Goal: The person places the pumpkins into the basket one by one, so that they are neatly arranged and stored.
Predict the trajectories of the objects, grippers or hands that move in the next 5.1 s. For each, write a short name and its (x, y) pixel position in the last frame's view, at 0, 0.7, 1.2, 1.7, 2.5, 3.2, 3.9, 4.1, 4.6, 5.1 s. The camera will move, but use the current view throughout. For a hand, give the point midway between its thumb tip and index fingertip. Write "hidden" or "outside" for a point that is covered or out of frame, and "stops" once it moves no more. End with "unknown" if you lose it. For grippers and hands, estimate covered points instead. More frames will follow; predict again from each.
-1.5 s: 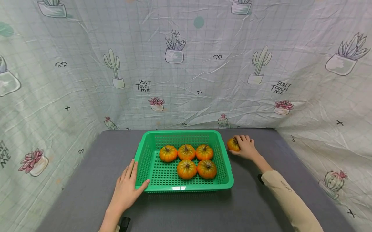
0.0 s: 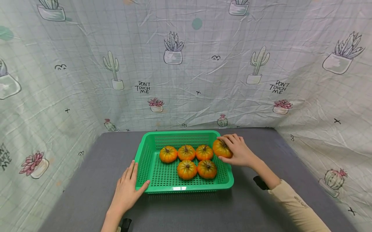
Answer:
small orange pumpkin: (223, 148) (197, 155) (179, 159) (168, 161) (166, 164) (167, 169) stops
right hand: (217, 149) (191, 155) (173, 161) (163, 164) (161, 165) (162, 170) (162, 173) (162, 173) (163, 168) (171, 157)

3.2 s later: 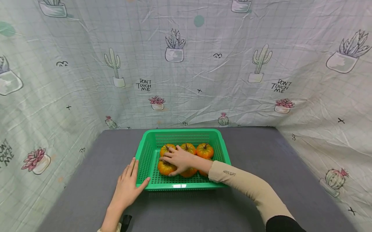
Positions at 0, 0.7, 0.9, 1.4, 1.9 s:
right hand: (162, 168) (162, 171) (163, 171) (163, 167) (171, 156)

